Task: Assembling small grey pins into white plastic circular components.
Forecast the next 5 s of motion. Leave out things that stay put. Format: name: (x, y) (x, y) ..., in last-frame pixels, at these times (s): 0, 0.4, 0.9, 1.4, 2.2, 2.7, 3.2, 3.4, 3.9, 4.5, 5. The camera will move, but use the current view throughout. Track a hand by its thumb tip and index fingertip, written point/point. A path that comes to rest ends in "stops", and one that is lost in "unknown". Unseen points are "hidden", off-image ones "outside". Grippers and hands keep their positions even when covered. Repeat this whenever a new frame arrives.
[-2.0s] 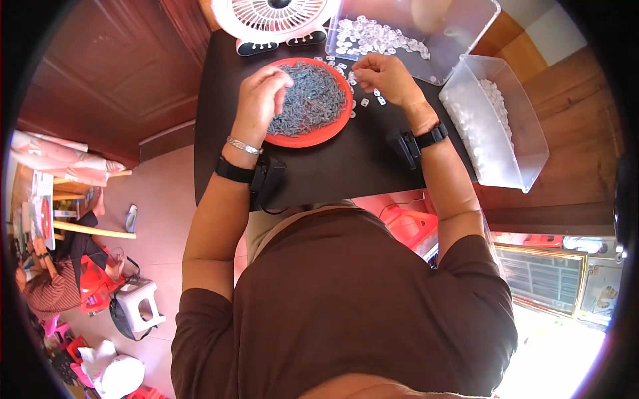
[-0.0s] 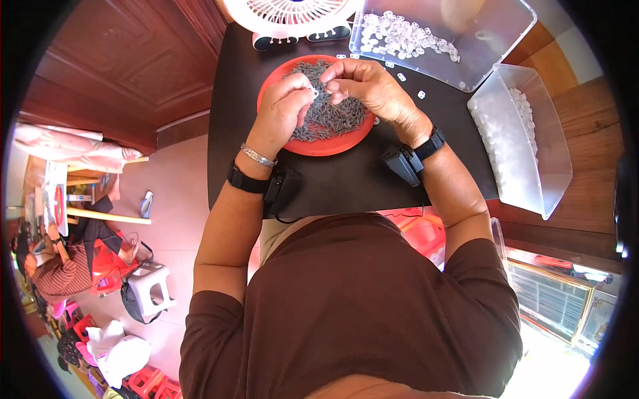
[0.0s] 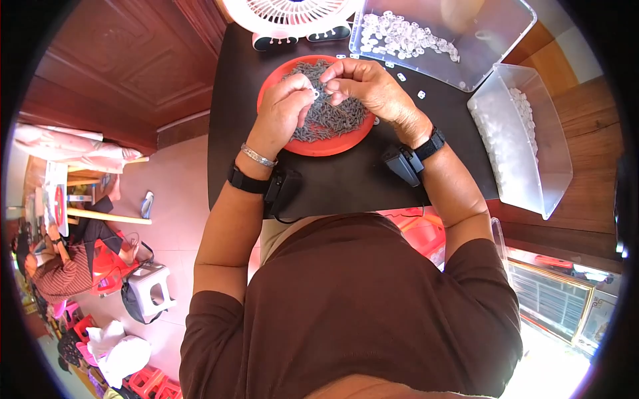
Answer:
white plastic two-hole base: (313, 94) (316, 95) (315, 92) (286, 75) (292, 77) (293, 76) (320, 99) (321, 99) stops
left hand: (310, 92)/(307, 105) (314, 93)/(309, 107) (312, 90)/(312, 99) (280, 75)/(287, 83) (287, 76)/(294, 84) (290, 74)/(293, 86) (316, 98)/(312, 108) (317, 100)/(314, 109) stops
right hand: (330, 85)/(322, 83) (329, 76)/(330, 84) (319, 83)/(333, 90) (301, 142)/(290, 132) (325, 99)/(329, 93) (320, 126)/(318, 119) (334, 83)/(334, 93) (330, 92)/(328, 95) (328, 94)/(327, 95) (329, 95)/(332, 97) (324, 93)/(334, 98)

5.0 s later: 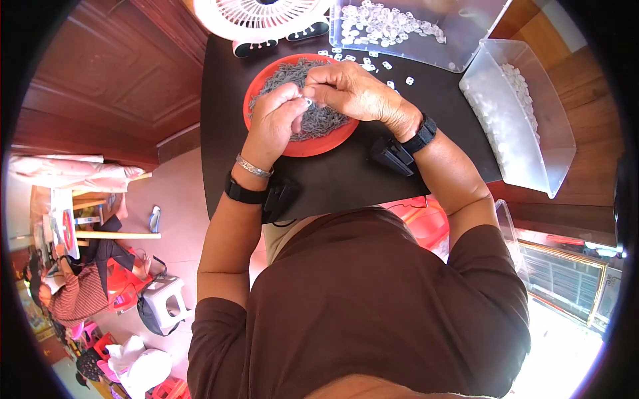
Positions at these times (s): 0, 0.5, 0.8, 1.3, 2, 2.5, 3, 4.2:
white plastic two-hole base: (308, 102) (293, 92) (291, 93) (294, 93) (296, 92) (301, 92) (299, 93) (306, 97)
white plastic oval cap: hidden hidden hidden hidden (369, 81) (317, 84) (309, 98) (320, 88)
left hand: (304, 98)/(303, 111) (290, 92)/(291, 102) (290, 93)/(290, 102) (292, 92)/(291, 103) (293, 92)/(294, 102) (295, 90)/(301, 102) (291, 90)/(298, 101) (301, 96)/(304, 109)
right hand: (306, 92)/(318, 96) (396, 54)/(397, 58) (381, 46)/(377, 44) (365, 74)/(363, 67) (373, 83)/(373, 78) (324, 80)/(316, 75) (318, 99)/(311, 91) (329, 87)/(320, 83)

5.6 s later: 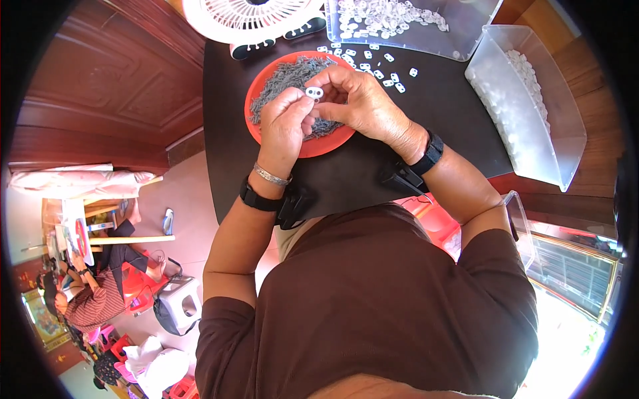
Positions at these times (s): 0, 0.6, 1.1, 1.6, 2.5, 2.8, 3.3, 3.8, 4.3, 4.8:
white plastic two-hole base: (310, 100) (314, 102) (309, 96) (309, 96) (314, 104) (315, 107) (318, 110) (314, 113) outside hidden
white plastic oval cap: (315, 93) (315, 95) (309, 93) (310, 93) (315, 101) (316, 104) (319, 107) (314, 111) outside hidden
left hand: (307, 97)/(315, 104) (307, 94)/(317, 101) (307, 95)/(314, 106) (303, 95)/(315, 105) (302, 101)/(317, 109) (302, 104)/(316, 111) (307, 105)/(309, 127) (304, 108)/(310, 129) (299, 99)/(301, 117) (298, 93)/(301, 111)
right hand: (316, 111)/(309, 93) (312, 115)/(309, 87) (316, 110)/(307, 95) (317, 105)/(305, 92) (316, 117)/(309, 94) (315, 120)/(310, 98) (317, 127)/(315, 103) (316, 126)/(313, 111) (480, 6)/outside (393, 87)/(395, 81)

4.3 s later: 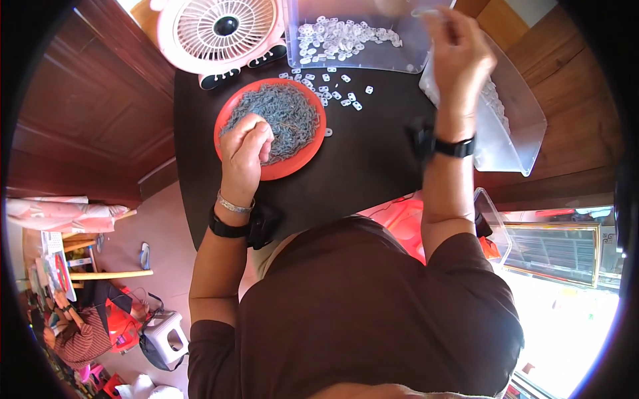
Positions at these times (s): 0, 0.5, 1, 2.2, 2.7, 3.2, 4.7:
white plastic two-hole base: hidden hidden (348, 92) (270, 115) (267, 120) (264, 117) (276, 121)
left hand: (264, 124)/(268, 142) (264, 119)/(267, 136) (272, 122)/(273, 135) (263, 114)/(270, 128) (259, 117)/(277, 125) (260, 118)/(266, 128) (272, 121)/(276, 132)
right hand: (430, 20)/(436, 11) (352, 106)/(354, 100) (349, 94)/(352, 90) (274, 113)/(275, 115) (273, 125)/(267, 118) (273, 122)/(265, 114) (276, 110)/(283, 120)

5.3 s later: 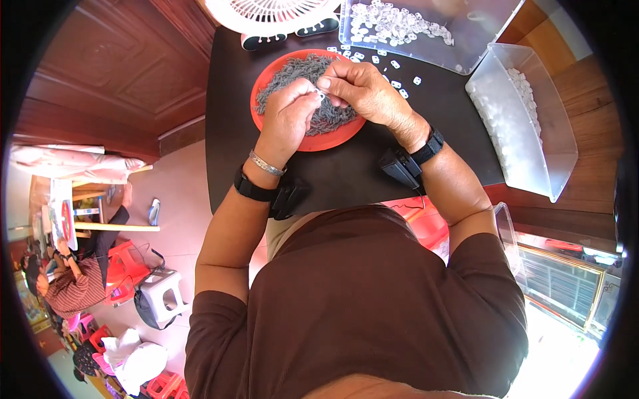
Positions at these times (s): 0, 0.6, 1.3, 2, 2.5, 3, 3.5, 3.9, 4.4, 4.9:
white plastic oval cap: hidden hidden (368, 119) (363, 83) (323, 80) (319, 85) (317, 85) (319, 89) (320, 93) (317, 96)
left hand: (316, 94)/(317, 106) (316, 91)/(319, 102) (306, 81)/(309, 97) (310, 87)/(313, 101) (312, 90)/(313, 104) (315, 92)/(316, 105) (312, 88)/(322, 96) (310, 85)/(322, 96) (307, 89)/(316, 102) (307, 91)/(313, 110)
right hand: (321, 83)/(326, 95) (317, 81)/(328, 95) (370, 114)/(377, 106) (362, 77)/(362, 84) (329, 77)/(321, 76) (327, 84)/(321, 81) (321, 100)/(315, 80) (319, 107)/(313, 83) (315, 110)/(312, 86) (313, 114)/(313, 93)

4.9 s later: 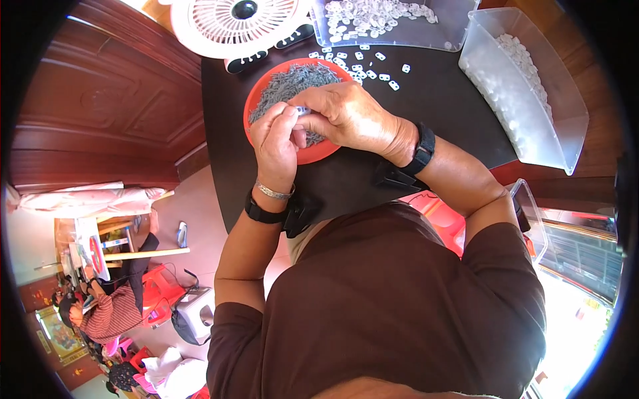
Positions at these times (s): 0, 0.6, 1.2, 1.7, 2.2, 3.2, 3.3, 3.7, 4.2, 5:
white plastic two-hole base: (302, 112) (304, 106) (529, 11) hidden hidden hidden hidden hidden hidden hidden
white plastic oval cap: (302, 110) (304, 105) (529, 10) hidden hidden hidden hidden hidden hidden hidden
large handful of white plastic pieces: (377, 12) (377, 12) (377, 12) (377, 12) (375, 14) (381, 77) stops
small handful of white plastic pieces: (421, 12) (421, 12) (421, 12) (421, 12) (421, 12) (421, 12) (421, 12) (421, 12) (407, 4) (405, 79)
left hand: (290, 107)/(301, 124) (289, 102)/(305, 110) (230, 94)/(234, 88) (246, 100)/(257, 106) (245, 101)/(256, 110) (241, 98)/(254, 108) (243, 97)/(254, 108) (243, 99)/(255, 109) (245, 102)/(256, 110) (246, 96)/(257, 105)
right hand: (301, 128)/(296, 108) (302, 125)/(294, 103) (517, 6)/(526, 4) (397, 3)/outside (359, 5)/outside (362, 58)/(363, 51) (376, 28)/(380, 17) (387, 38)/(397, 23) (383, 8)/(402, 0) (378, 60)/(374, 56)

